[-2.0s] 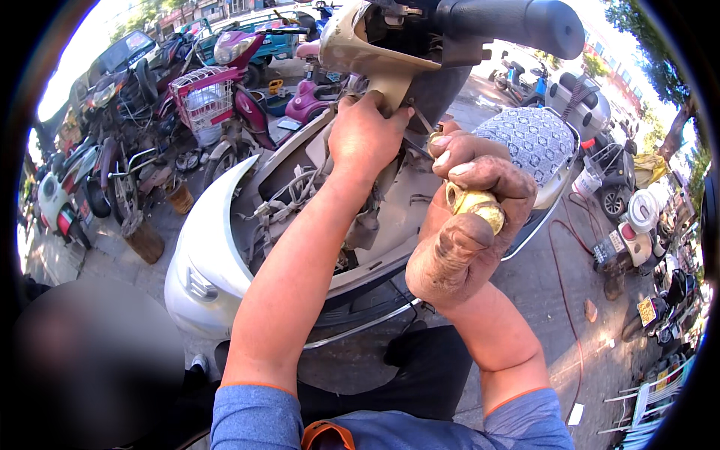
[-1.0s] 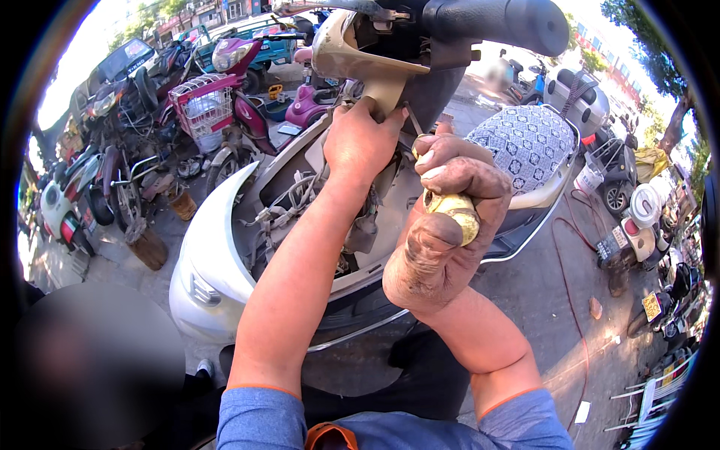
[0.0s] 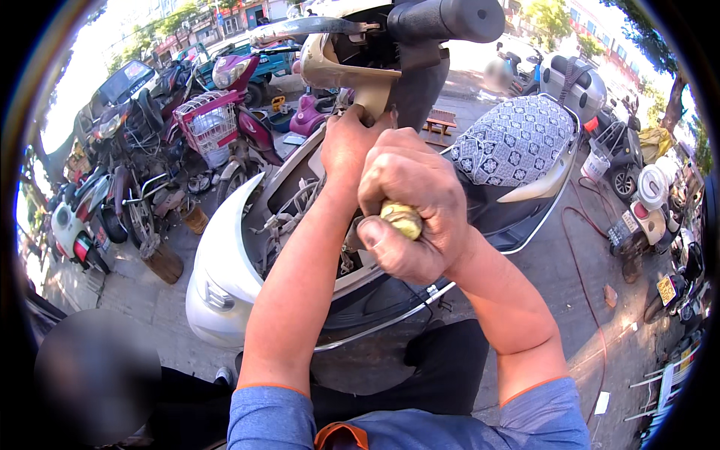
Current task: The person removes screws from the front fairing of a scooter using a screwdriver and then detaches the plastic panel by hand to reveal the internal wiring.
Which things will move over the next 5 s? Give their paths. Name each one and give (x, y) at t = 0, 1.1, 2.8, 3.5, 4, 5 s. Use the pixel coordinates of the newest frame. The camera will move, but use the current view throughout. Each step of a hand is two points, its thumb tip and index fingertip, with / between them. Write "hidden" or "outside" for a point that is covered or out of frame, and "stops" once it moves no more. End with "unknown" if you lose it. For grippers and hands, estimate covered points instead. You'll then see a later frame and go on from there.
yellow-handled screwdriver: (398, 208) (405, 184) (369, 169) (371, 169) (380, 176) (477, 252)
left hand: (395, 115)/(372, 118) (401, 137)/(402, 117) (390, 119)/(390, 103) (388, 117)/(389, 104) (385, 113)/(382, 99) (378, 99)/(353, 95)
right hand: (372, 230)/(383, 202) (400, 163)/(391, 132) (395, 145)/(385, 127) (392, 150)/(386, 130) (400, 157)/(389, 135) (457, 258)/(459, 255)

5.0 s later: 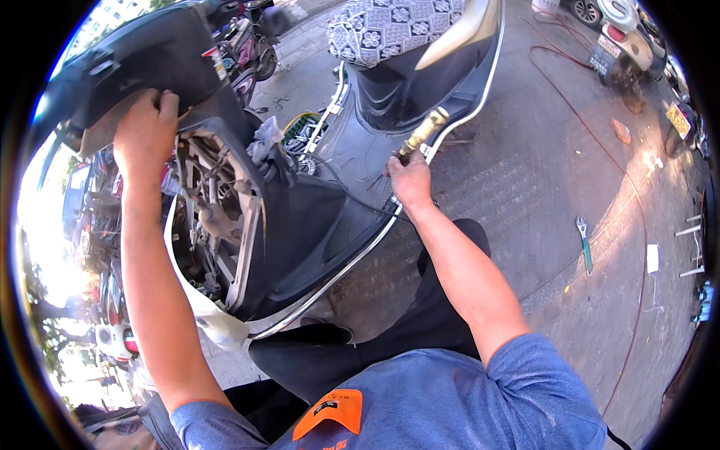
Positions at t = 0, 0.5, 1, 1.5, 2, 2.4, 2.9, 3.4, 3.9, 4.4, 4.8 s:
yellow-handled screwdriver: (413, 141) (401, 137) (405, 134) (411, 143) (370, 156) (386, 167) (387, 121) (394, 165) (366, 300) stops
scooter handlebar with silver and black cowl: (135, 67) (135, 67) (135, 67) (135, 67) (135, 67) (135, 67) (135, 67) (142, 52) (130, 61) (151, 40) (165, 36)
left hand: (168, 92)/(159, 103) (143, 115)/(135, 108) (161, 126)/(156, 125) (367, 196)/(377, 200) (377, 222)/(386, 224) (232, 338)/(244, 297) unknown
right hand: (394, 157)/(396, 153) (388, 154)/(391, 151) (386, 156)/(389, 153) (391, 157)/(393, 155) (372, 166)/(371, 157) (376, 171)/(385, 162) (374, 120)/(369, 128) (380, 175)/(382, 177) (370, 287)/(368, 267) unknown

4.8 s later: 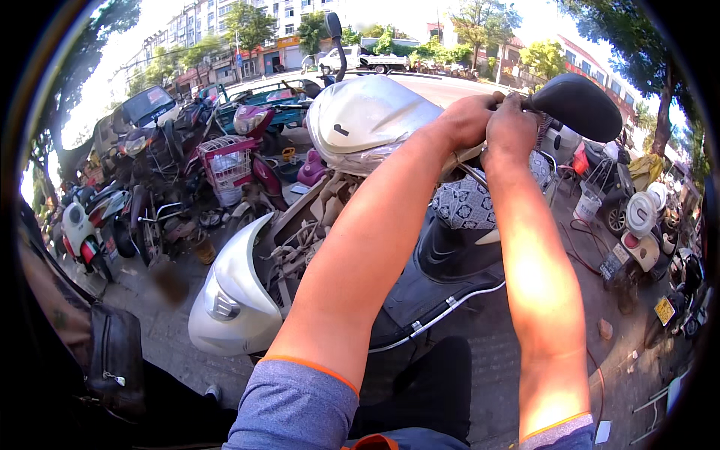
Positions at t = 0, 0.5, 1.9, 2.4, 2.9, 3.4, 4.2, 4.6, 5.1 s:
black rear-view mirror with stalk: (559, 101) (502, 59) (466, 47) (502, 63) (509, 61) (529, 66) (508, 61) (423, 39) (494, 57)
left hand: (508, 117)/(506, 107) (492, 107)/(476, 95) (441, 168)/(446, 129) (445, 166)/(448, 129) (432, 165)/(437, 125) (427, 162)/(430, 125) stops
right hand: (513, 88)/(521, 101) (480, 68)/(471, 71) (462, 57)/(456, 70) (484, 60)/(474, 68) (496, 62)/(485, 67) (495, 69)/(488, 71) (492, 68)/(483, 65) (436, 76)/(426, 65) (480, 59)/(477, 60)

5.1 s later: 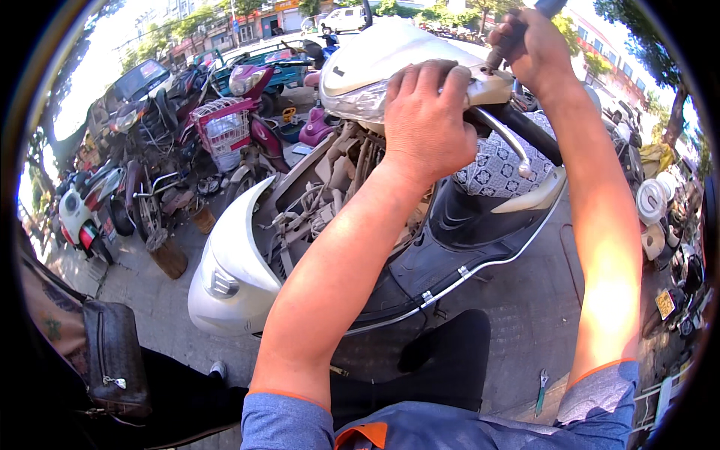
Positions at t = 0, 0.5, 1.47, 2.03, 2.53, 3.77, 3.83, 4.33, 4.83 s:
black rear-view mirror with stalk: (534, 13) (501, 19) outside outside outside outside (478, 0) (607, 121) (449, 232)
scooter handlebar with silver and black cowl: (396, 70) (395, 75) (359, 71) (342, 69) (362, 72) (394, 74) (400, 75) (381, 59) hidden
left hand: (457, 114)/(465, 72) (450, 117)/(460, 73) (433, 109)/(448, 67) (428, 105)/(440, 62) (432, 106)/(443, 62) (450, 115)/(465, 72) (450, 116)/(464, 73) (457, 111)/(469, 69) (584, 202)/(571, 140)
right hand: (515, 14)/(511, 15) (499, 22)/(493, 11) (429, 20)/(416, 1) (455, 26)/(450, 16) (421, 12)/(417, 11) (478, 14)/(468, 11) (496, 17)/(483, 12) (598, 115)/(593, 117) (466, 257)/(470, 253)

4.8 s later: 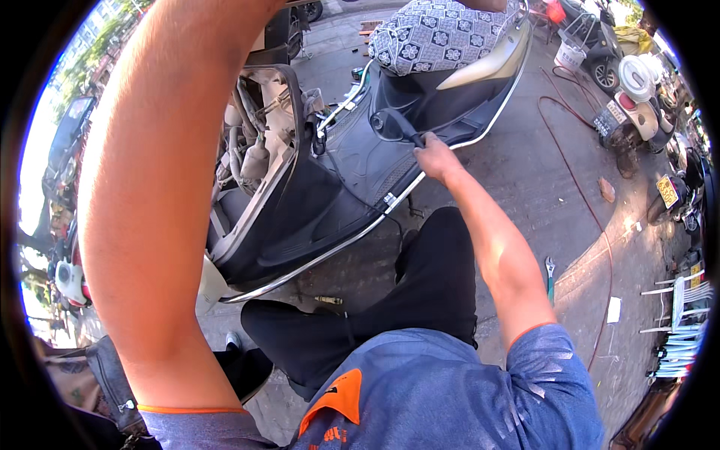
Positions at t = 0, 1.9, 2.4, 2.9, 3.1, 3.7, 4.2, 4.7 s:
black rear-view mirror with stalk: (399, 126) (386, 139) stops
left hand: (525, 21)/outside (265, 301)/(289, 305) (290, 287)/(318, 292) (254, 329)/(280, 322) (253, 353)/(282, 348) (265, 442)/(282, 433) (265, 402)/(291, 390) (268, 327)/(297, 319)
right hand: (425, 150)/(431, 145) (376, 347)/(376, 345) (414, 297)/(415, 291) (384, 300)/(383, 299) (350, 307)/(348, 303) (320, 308)/(322, 307) (330, 300)/(331, 302) (363, 290)/(360, 292)

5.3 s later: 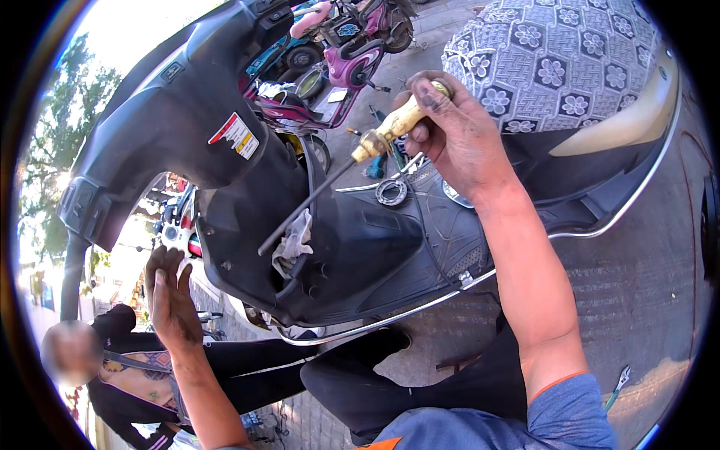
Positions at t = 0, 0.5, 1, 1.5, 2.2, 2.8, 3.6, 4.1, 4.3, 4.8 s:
yellow-handled screwdriver: (374, 143) (408, 40) (346, 0) (361, 4) outside outside outside outside outside outside
left hand: (158, 280)/(160, 252) (183, 185)/(193, 166) (197, 177)/(195, 159) (198, 177)/(195, 161) (206, 176)/(204, 155) (212, 162)/(208, 140) (212, 161)/(205, 139) (212, 162)/(209, 142) (208, 168)/(206, 146) (201, 174)/(204, 156)
right hand: (422, 84)/(407, 83) (461, 11)/outside outside outside outside outside outside outside outside outside

